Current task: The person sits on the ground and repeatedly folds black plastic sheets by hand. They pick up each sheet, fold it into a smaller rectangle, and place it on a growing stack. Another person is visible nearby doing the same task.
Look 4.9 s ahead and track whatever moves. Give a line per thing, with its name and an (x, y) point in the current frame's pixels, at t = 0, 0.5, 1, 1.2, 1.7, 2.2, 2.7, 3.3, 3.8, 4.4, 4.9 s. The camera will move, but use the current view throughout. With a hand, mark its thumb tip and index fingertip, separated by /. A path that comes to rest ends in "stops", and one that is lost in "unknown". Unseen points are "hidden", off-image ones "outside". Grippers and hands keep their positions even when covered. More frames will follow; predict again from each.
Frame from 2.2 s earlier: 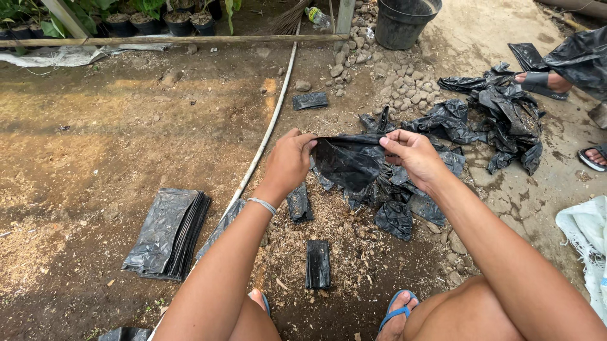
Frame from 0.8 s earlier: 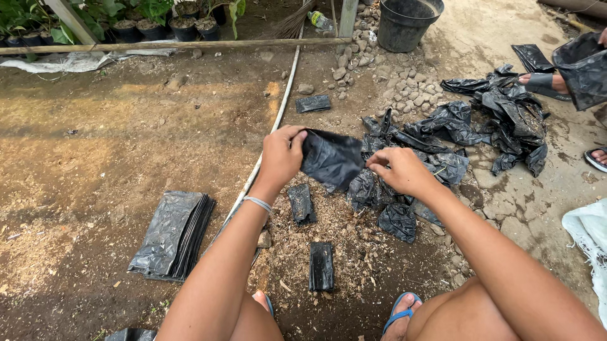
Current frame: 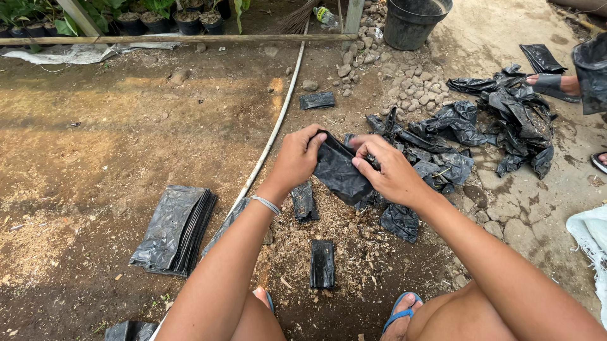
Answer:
small black plastic bag: (341, 170) (336, 166) (329, 135) (335, 141) (334, 147) (337, 150) (356, 118) (378, 133) (364, 155) (354, 168) (353, 161)
left hand: (323, 136)/(323, 138) (314, 132)/(310, 139) (292, 134)/(299, 145) (302, 139)/(306, 151) (297, 132)/(305, 145) (297, 131)/(306, 144) (342, 142)/(340, 134) (360, 165)/(357, 156) (354, 153)/(355, 153) (345, 144)/(348, 151) (337, 168)/(335, 172)
right hand: (355, 162)/(361, 157) (359, 169)/(364, 171) (362, 154)/(368, 146) (356, 157)/(363, 147) (364, 157)/(368, 149) (368, 153)/(375, 152) (359, 147)/(346, 147) (400, 121)/(399, 123) (378, 141)/(380, 145) (368, 153)/(373, 158) (365, 161)/(367, 156)

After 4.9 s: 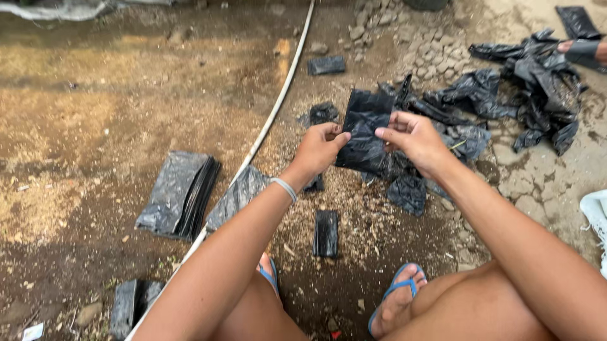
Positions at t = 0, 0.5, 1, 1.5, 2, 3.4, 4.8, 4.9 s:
small black plastic bag: (366, 131) (336, 159) (320, 213) (321, 208) (324, 204) (323, 200) (323, 205) (317, 204)
small stack of folded black bags: (325, 233) (325, 233) (325, 233) (325, 233) (325, 233) (318, 223) (320, 214) (316, 212)
left hand: (349, 137)/(347, 142) (327, 179)/(325, 183) (310, 227)/(307, 229) (313, 225)/(303, 222) (317, 224)/(311, 219) (317, 242)/(315, 231) (321, 219)/(320, 216) (318, 212)/(313, 213)
right hand: (379, 131)/(382, 126) (348, 174)/(349, 172) (329, 232)/(336, 225) (329, 231)/(341, 221) (326, 228)/(341, 223) (328, 235)/(320, 217) (328, 209)/(328, 208) (324, 209)/(323, 206)

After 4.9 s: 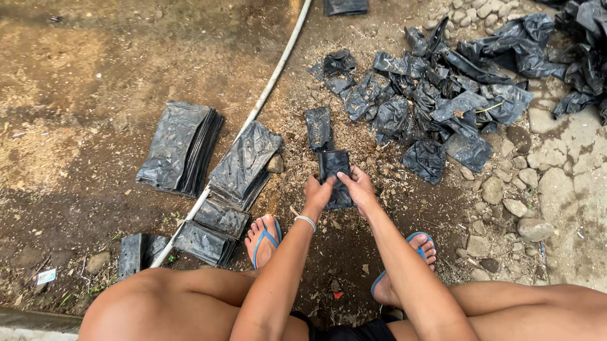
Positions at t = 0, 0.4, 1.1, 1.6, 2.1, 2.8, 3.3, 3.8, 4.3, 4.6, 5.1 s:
small black plastic bag: (336, 177) (297, 175) (224, 199) (221, 213) (217, 208) (208, 215) stops
small stack of folded black bags: (330, 178) (295, 178) (223, 202) (220, 216) (217, 211) (208, 218) stops
small tan stone: (275, 165) (275, 165) (275, 165) (275, 165) (275, 165) (275, 165) (215, 214) (211, 212) (213, 213) (201, 206) (201, 209)
left hand: (331, 177)/(326, 177) (281, 154)/(282, 162) (195, 190)/(196, 191) (190, 208)/(186, 210) (197, 200)/(188, 205) (175, 226)/(152, 218) (194, 238)/(174, 231) (212, 238)/(173, 227) (210, 239)/(171, 230) unknown
right hand: (339, 174)/(338, 170) (300, 168)/(301, 167) (217, 189)/(223, 181) (224, 207)/(223, 199) (211, 214)/(214, 197) (265, 174)/(273, 155) (208, 222)/(202, 199) (206, 221)/(201, 202) (208, 224)/(202, 203) (193, 218)/(192, 197) (198, 219)/(193, 205)

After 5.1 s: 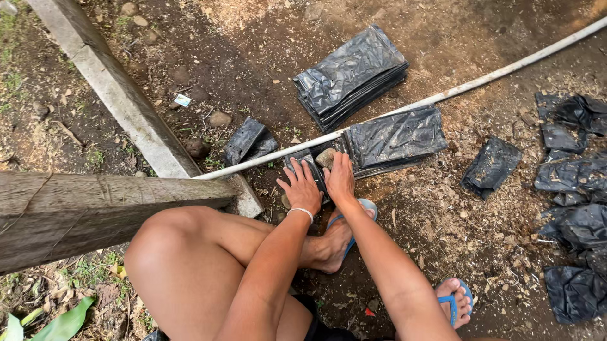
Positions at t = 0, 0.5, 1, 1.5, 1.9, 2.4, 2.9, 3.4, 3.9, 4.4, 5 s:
crumpled black plastic bag: (574, 295) (574, 295) (574, 295) (574, 295) (574, 295) (574, 295) (571, 279) outside outside outside outside
crumpled black plastic bag: hidden hidden hidden hidden hidden hidden hidden hidden outside outside (599, 238)
left hand: (323, 194)/(301, 161) (320, 190)/(300, 161) (575, 323)/(560, 285) outside outside/(590, 230) (588, 241)/(580, 195) (604, 261)/(605, 207) outside outside outside outside
right hand: (325, 170)/(333, 157) (336, 183)/(346, 169) (454, 243)/(465, 242) (521, 316)/(530, 320) (525, 303)/(540, 307) (533, 307)/(554, 315) (551, 301)/(560, 296) outside outside outside outside

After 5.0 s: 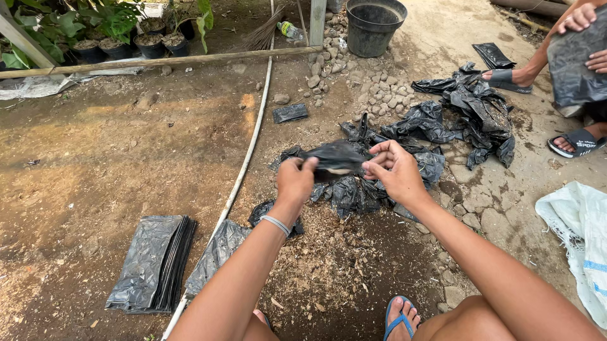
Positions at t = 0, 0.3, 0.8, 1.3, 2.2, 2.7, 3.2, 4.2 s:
crumpled black plastic bag: (337, 159) (312, 157) (322, 179) (320, 185) (328, 189) (338, 173) (335, 174) (339, 166)
left hand: (312, 159)/(313, 167) (295, 151)/(302, 159) (306, 155)/(313, 163) (303, 156)/(303, 166) (320, 185)/(309, 174) (303, 161)/(310, 177) (318, 159)/(323, 160) (319, 172)/(317, 176)
right hand: (369, 163)/(374, 153) (369, 168)/(371, 152) (356, 172)/(353, 166) (349, 182)/(352, 178) (351, 185)/(353, 179) (371, 169)/(376, 165) (368, 170)/(371, 160) (380, 162)/(375, 157)

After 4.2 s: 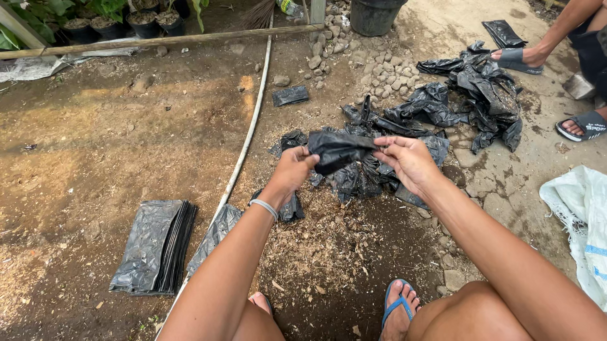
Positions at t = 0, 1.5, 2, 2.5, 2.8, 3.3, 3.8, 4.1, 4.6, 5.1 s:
crumpled black plastic bag: (340, 152) (347, 184) (343, 187) (357, 159) (352, 160) (349, 169) (344, 194) (359, 177) (370, 154) (369, 154)
left hand: (319, 158)/(317, 162) (329, 179)/(328, 174) (350, 179)/(346, 168) (321, 167)/(319, 165) (313, 150)/(314, 156) (306, 151)/(305, 160) (351, 173)/(348, 163) (332, 177)/(330, 174) (331, 154)/(324, 165) (340, 169)/(332, 172)
right hand: (382, 147)/(377, 142) (367, 158)/(368, 154) (361, 162)/(361, 157) (391, 138)/(391, 134) (389, 140)/(388, 137) (383, 145)/(382, 140) (361, 162)/(362, 156) (379, 146)/(379, 141) (403, 135)/(406, 135) (407, 134)/(410, 135)

